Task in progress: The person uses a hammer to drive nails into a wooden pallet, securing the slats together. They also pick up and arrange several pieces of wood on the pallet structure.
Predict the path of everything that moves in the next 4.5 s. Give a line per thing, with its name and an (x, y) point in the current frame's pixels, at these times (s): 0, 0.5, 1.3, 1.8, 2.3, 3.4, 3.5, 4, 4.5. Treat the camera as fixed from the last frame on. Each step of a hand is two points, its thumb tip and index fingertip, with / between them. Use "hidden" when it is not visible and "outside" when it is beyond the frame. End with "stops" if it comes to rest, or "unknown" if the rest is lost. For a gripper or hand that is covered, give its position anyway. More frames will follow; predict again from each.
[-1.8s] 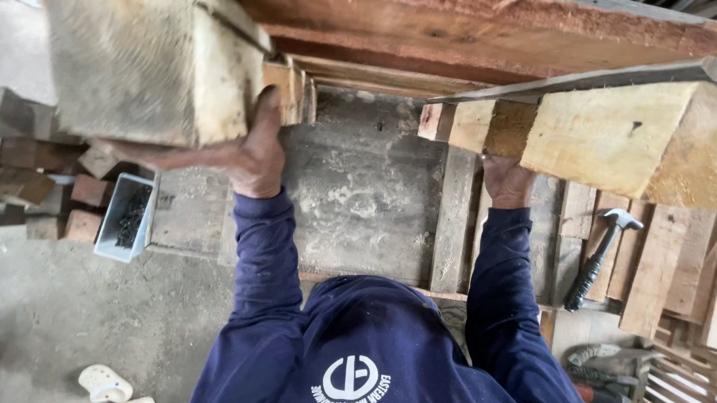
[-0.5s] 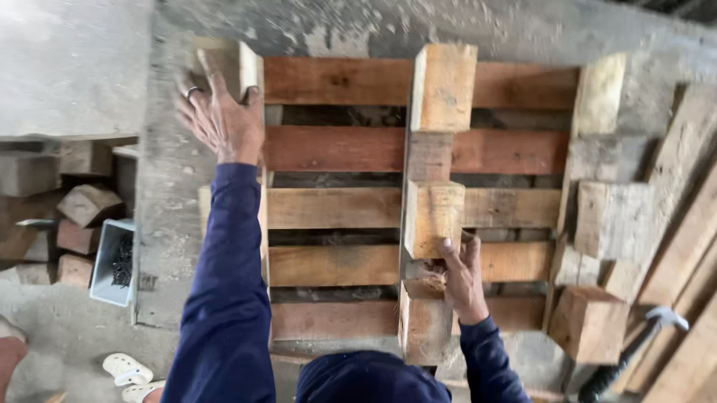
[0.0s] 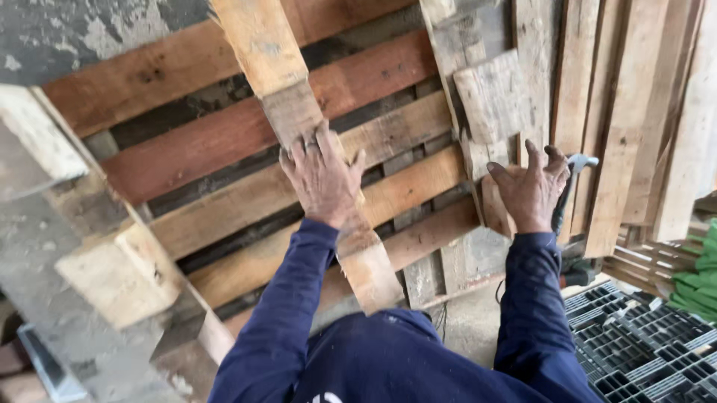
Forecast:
wooden pallet: (319, 168) (320, 163) (287, 166) (269, 252) stops
claw hammer with black handle: (566, 190) (566, 190) (566, 190) (566, 190) (578, 213) (690, 341) (642, 333) (531, 310) (505, 308)
left hand: (366, 152)/(330, 119) (353, 154)/(313, 121) (327, 166)/(299, 145) (408, 234)/(403, 226) (429, 197)/(406, 179) (419, 192)/(411, 198) (418, 186)/(412, 197) (414, 185)/(409, 196) (408, 184)/(405, 196)
right hand: (497, 172)/(530, 151) (495, 221)/(517, 194) (460, 257)/(486, 238) (507, 258)/(512, 247) (552, 245)/(558, 231) (600, 352)/(579, 342) (548, 336)/(539, 328) (509, 314)/(505, 311) (505, 311)/(505, 310)

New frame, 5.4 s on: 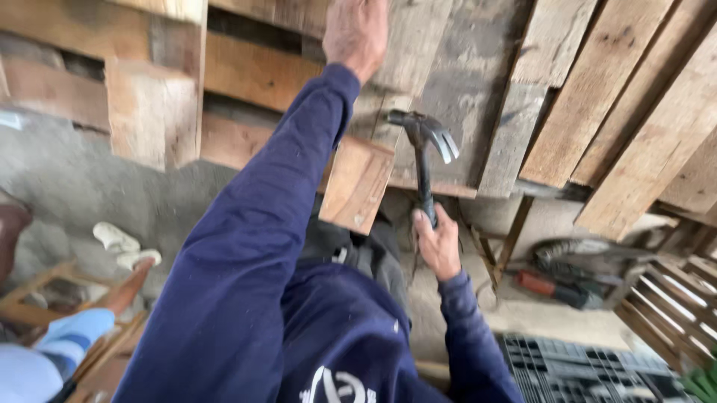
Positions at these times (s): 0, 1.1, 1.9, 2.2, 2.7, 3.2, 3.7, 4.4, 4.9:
claw hammer with black handle: (423, 170) (483, 251) (429, 171) (428, 169) (450, 183) (481, 20) outside outside outside
left hand: outside/(374, 2) outside/(366, 2) outside outside outside outside outside outside outside
right hand: (417, 217)/(420, 225) (428, 262)/(429, 246) (441, 207)/(462, 209) (446, 214)/(460, 218) (450, 217)/(458, 229) (479, 96)/(470, 117) (517, 72)/(520, 82) (540, 50)/(567, 41) outside

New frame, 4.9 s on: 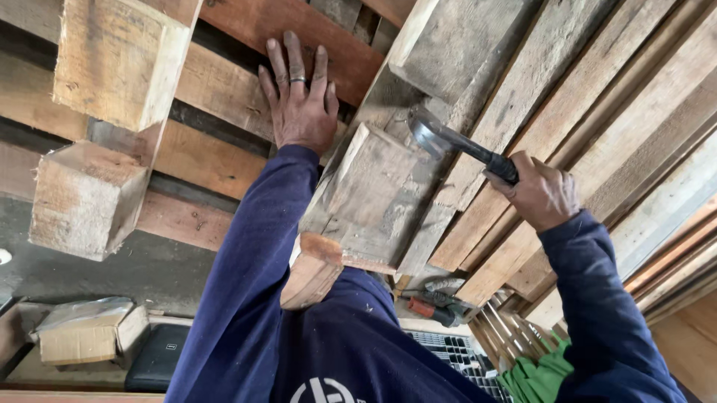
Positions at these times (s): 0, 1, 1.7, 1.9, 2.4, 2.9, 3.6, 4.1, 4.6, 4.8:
claw hammer with black handle: (465, 146) (456, 153) (362, 186) (313, 148) outside outside (301, 24) (274, 19) (303, 34) (309, 54)
left hand: (331, 82)/(322, 48) (340, 85)/(329, 46) (241, 96)/(247, 72) (114, 15)/outside (126, 1)/outside (123, 15)/(130, 2) (129, 10)/(138, 2) outside outside (116, 5)/outside
right hand: (488, 177)/(513, 172) (475, 188)/(500, 182) (344, 246)/(356, 231) (300, 204)/(314, 210) (250, 6)/(303, 9) (274, 49)/(313, 58) (298, 79)/(322, 78) (295, 76)/(330, 63) (308, 86)/(350, 74) (318, 99)/(346, 102)

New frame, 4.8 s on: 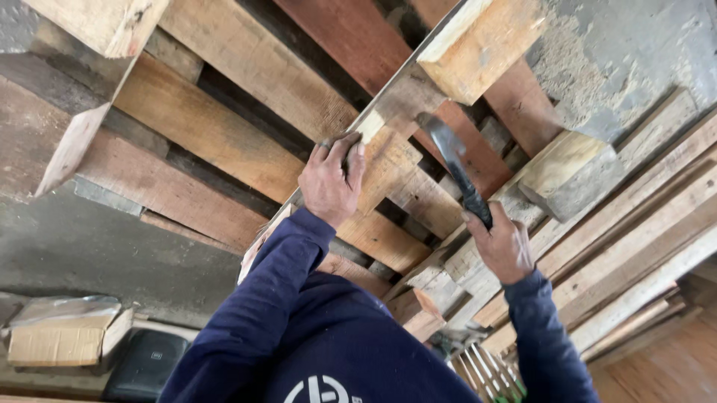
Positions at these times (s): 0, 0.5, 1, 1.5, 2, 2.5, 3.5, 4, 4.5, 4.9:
claw hammer with black handle: (457, 170) (441, 166) (443, 168) (450, 262) (365, 251) (370, 228) (369, 238) (424, 294) (423, 316) (380, 289)
left hand: (360, 145)/(357, 133) (356, 145)/(354, 134) (355, 136)/(347, 131) (271, 205)/(272, 190) (271, 226)/(273, 219) (265, 208)/(272, 218) (265, 217)/(271, 222) (270, 223)/(278, 223) (263, 222)/(268, 226) (278, 230)/(265, 213)
right hand: (465, 210)/(481, 212) (425, 217)/(426, 217) (426, 215)/(426, 212) (415, 297)/(416, 294) (370, 297)/(392, 267) (369, 277)/(387, 254) (372, 289)/(383, 279) (391, 327)/(370, 317) (366, 337)/(352, 326) (350, 323)/(348, 315)

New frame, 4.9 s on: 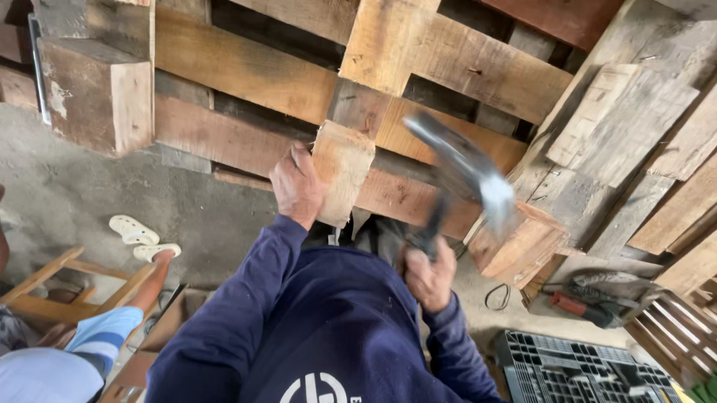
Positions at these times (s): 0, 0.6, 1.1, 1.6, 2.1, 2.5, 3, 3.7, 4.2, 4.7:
wooden pallet: (383, 39) (383, 39) (383, 39) (383, 39) (383, 39) (383, 39) (383, 39) outside outside outside
claw hammer with black handle: (443, 201) (525, 238) (523, 233) (522, 216) (452, 189) (404, 174) (395, 189) (410, 137) (393, 114) (391, 103)
left hand: (311, 146)/(302, 138) (308, 146)/(317, 157) (299, 138)/(311, 151) (299, 138)/(316, 145) (303, 142)/(313, 154) (297, 138)/(310, 148) (291, 132)/(305, 138) (148, 69)/(29, 13) (145, 72)/(46, 46) (141, 104)/(74, 105)
right hand: (412, 242)/(411, 237) (450, 269)/(445, 249) (444, 259)/(444, 242) (453, 256)/(451, 238) (434, 241)/(441, 233) (409, 232)/(425, 231) (379, 247)/(389, 229) (359, 185)/(366, 171) (362, 164)/(369, 161) (371, 144)/(380, 149)

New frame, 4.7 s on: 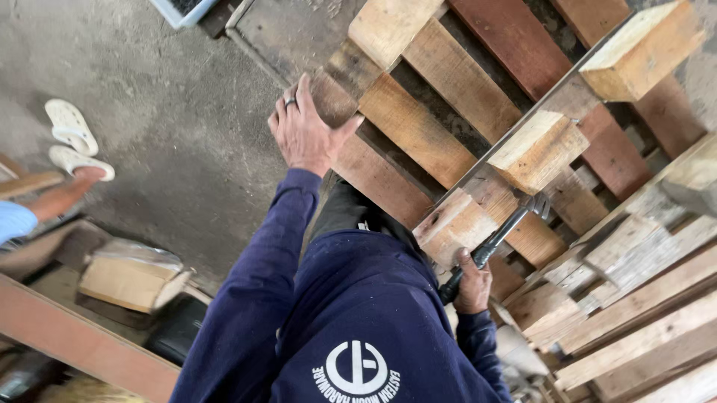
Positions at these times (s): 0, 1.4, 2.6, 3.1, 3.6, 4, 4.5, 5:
wooden pallet: (527, 151) (529, 200) stops
claw hammer with black handle: (499, 237) (414, 143) (403, 128) (406, 174) (409, 166) (427, 177) (410, 185) (527, 20)
left hand: (351, 117)/(302, 78) (333, 153)/(320, 139) (326, 147)/(316, 133) (324, 153)/(313, 138) (320, 152)/(311, 137) (319, 150)/(309, 134) (312, 148)/(306, 132) (412, 31)/(399, 39)
right hand: (468, 251)/(464, 254) (427, 172)/(445, 179) (411, 153)/(429, 166) (422, 201)/(437, 206) (417, 193)/(430, 197) (411, 204)/(412, 198) (411, 212)/(426, 213) (530, 60)/(539, 91)

